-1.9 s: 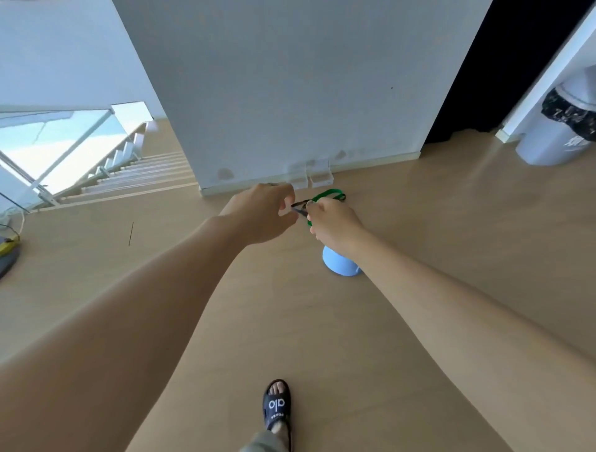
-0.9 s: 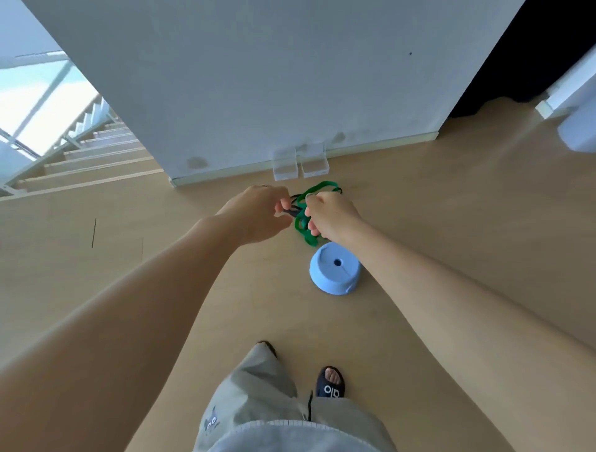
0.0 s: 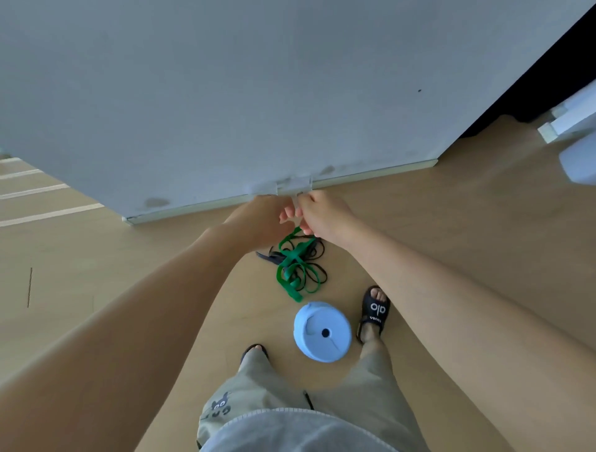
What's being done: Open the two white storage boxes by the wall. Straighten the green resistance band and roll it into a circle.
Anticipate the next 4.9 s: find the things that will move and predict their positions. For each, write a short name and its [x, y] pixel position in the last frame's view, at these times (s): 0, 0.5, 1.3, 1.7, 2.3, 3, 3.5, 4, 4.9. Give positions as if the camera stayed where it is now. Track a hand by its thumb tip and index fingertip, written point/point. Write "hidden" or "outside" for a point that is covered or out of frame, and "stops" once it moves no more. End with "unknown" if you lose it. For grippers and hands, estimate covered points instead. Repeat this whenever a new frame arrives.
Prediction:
green resistance band: [295, 262] [295, 262] [295, 262] [293, 250] [300, 249] [300, 237] [294, 215] [292, 216] [300, 224]
left hand: [289, 222]/[294, 217] [319, 178]/[318, 171] [286, 212]/[286, 208] [291, 240]/[289, 238] [299, 237]/[295, 228] [299, 211]/[293, 206] [291, 193]/[286, 193] [287, 197]/[285, 195] [303, 200]/[299, 201]
right hand: [303, 195]/[296, 217] [327, 155]/[323, 172] [300, 214]/[294, 212] [307, 249]/[298, 244] [303, 224]/[303, 223] [292, 194]/[291, 189] [290, 189]/[286, 184] [288, 187]/[291, 186] [291, 186]/[295, 196]

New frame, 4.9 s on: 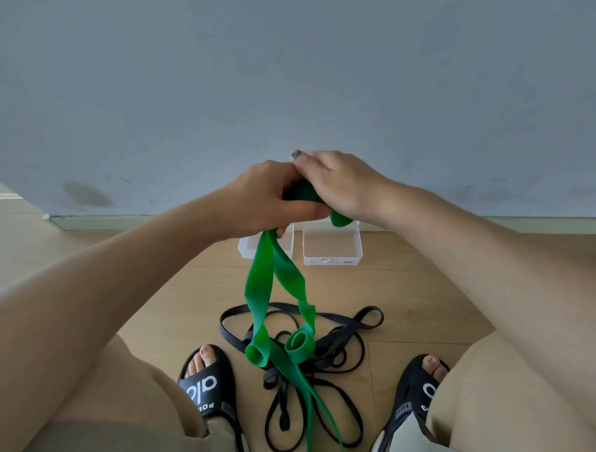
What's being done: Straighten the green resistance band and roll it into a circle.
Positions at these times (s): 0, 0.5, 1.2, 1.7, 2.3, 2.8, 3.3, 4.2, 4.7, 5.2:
green resistance band: [279, 275] [290, 244] [276, 272] [291, 259] [281, 246] [280, 239] [280, 233] [305, 233] [309, 231] [298, 239]
left hand: [323, 207]/[308, 207] [322, 201]/[296, 196] [317, 202]/[285, 199] [308, 206]/[301, 199] [308, 187]/[292, 189] [321, 198]/[312, 187] [332, 170]/[295, 179] [308, 202]/[292, 202] [292, 188]/[303, 187] [320, 198]/[308, 195]
right hand: [292, 154]/[302, 193] [322, 104]/[329, 112] [327, 137]/[320, 163] [283, 151]/[294, 160] [331, 155]/[333, 176] [296, 150]/[317, 186] [322, 130]/[319, 159] [321, 141]/[343, 164] [318, 135]/[327, 149] [318, 133]/[324, 147]

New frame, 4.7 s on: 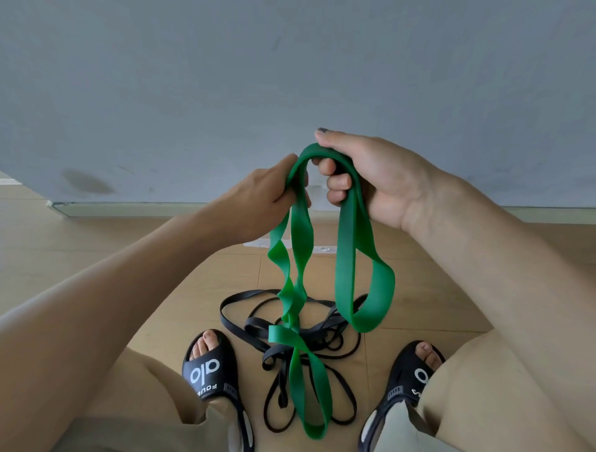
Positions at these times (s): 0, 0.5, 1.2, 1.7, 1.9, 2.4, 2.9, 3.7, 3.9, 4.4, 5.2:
green resistance band: [303, 238] [292, 247] [289, 251] [263, 256] [269, 257] [292, 248] [295, 259] [300, 217] [275, 232] [291, 250] [305, 238]
left hand: [289, 187]/[300, 187] [316, 198]/[305, 196] [299, 219]/[308, 210] [293, 228]/[287, 231] [293, 234]/[284, 231] [280, 204]/[290, 205] [295, 207]/[299, 207] [288, 181]/[278, 199] [288, 159]/[280, 178] [302, 194]/[285, 201] [267, 189]/[280, 183]
right hand: [314, 136]/[323, 152] [315, 134]/[320, 149] [286, 169]/[310, 185] [300, 215]/[304, 203] [298, 222]/[300, 206] [303, 176]/[311, 167] [301, 160]/[317, 156] [339, 195]/[351, 206] [315, 152]/[327, 178] [292, 167]/[310, 193] [313, 163]/[326, 178]

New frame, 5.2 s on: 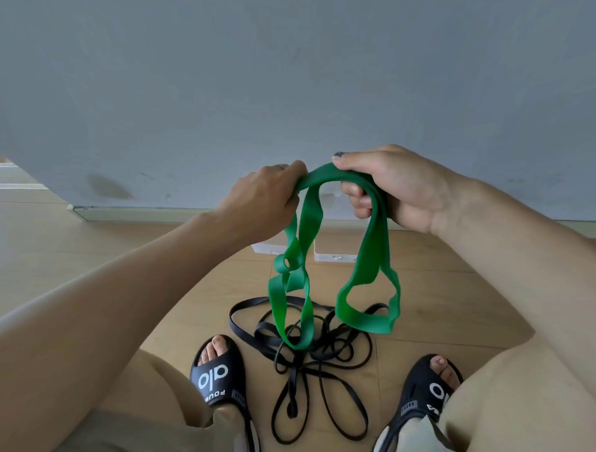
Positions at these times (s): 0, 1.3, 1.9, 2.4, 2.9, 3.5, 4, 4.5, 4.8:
green resistance band: [321, 238] [313, 238] [338, 216] [325, 219] [331, 225] [343, 232] [337, 221] [328, 233] [341, 207]
left hand: [285, 190]/[297, 184] [305, 209]/[310, 189] [301, 193]/[298, 199] [302, 199]/[298, 208] [303, 211]/[323, 207] [311, 200]/[305, 215] [298, 207]/[290, 207] [308, 231]/[310, 195] [290, 266]/[294, 228]
right hand: [331, 163]/[345, 176] [301, 181]/[332, 203] [323, 163]/[340, 196] [340, 153]/[357, 180] [317, 161]/[322, 192] [319, 183]/[329, 212] [324, 172]/[343, 189] [310, 172]/[327, 194] [326, 136]/[337, 158]

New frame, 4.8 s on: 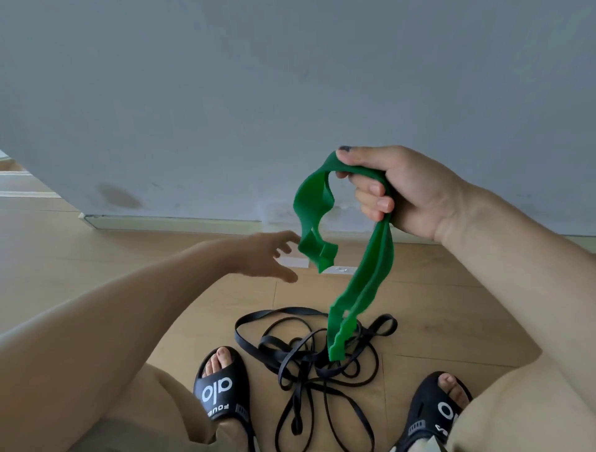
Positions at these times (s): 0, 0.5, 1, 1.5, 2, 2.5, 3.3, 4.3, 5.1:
green resistance band: [349, 224] [347, 229] [355, 225] [369, 223] [375, 235] [367, 235] [352, 248] [353, 236] [357, 224]
left hand: [297, 279]/[301, 241] [308, 277]/[300, 266] [293, 250]/[291, 254] [289, 239]/[293, 241] [286, 298]/[291, 274] [247, 256]/[243, 242] [311, 230]/[304, 234] [268, 241]/[272, 227] [251, 221]/[259, 230]
right hand: [335, 155]/[346, 176] [359, 129]/[365, 157] [373, 179]/[386, 193] [392, 178]/[404, 197] [406, 170]/[415, 185] [392, 175]/[405, 192] [358, 180]/[372, 194] [371, 160]/[385, 178] [393, 142]/[406, 163]

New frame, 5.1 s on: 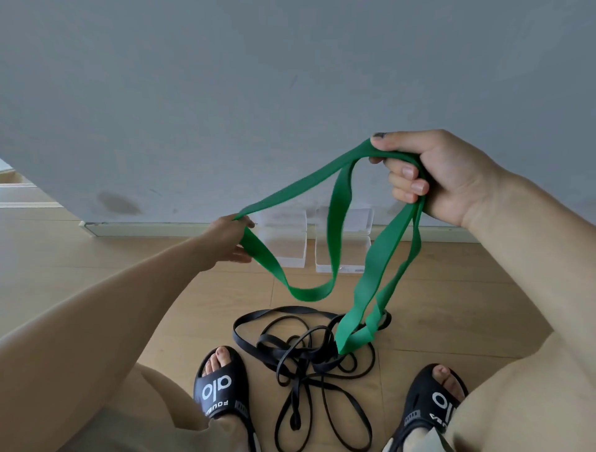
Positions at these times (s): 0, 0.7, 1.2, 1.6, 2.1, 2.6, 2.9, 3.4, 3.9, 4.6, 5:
green resistance band: [345, 219] [335, 213] [341, 200] [348, 215] [338, 194] [337, 216] [352, 248] [352, 236] [351, 221] [370, 219] [367, 201]
left hand: [246, 221]/[254, 230] [231, 166]/[254, 168] [241, 200]/[229, 196] [223, 210]/[216, 203] [193, 203]/[199, 215] [226, 253]/[216, 234] [311, 257]/[313, 206] [316, 263]/[316, 257] [331, 256]/[311, 254] [316, 302]/[318, 282] [321, 270]/[318, 275]
right hand: [371, 139]/[383, 158] [357, 162]/[363, 180] [380, 143]/[385, 159] [375, 149]/[380, 164] [378, 153]/[381, 168] [360, 164]/[365, 183] [330, 192]/[360, 206] [352, 157]/[366, 171] [335, 140]/[355, 154] [382, 106]/[388, 130] [383, 91]/[390, 120]

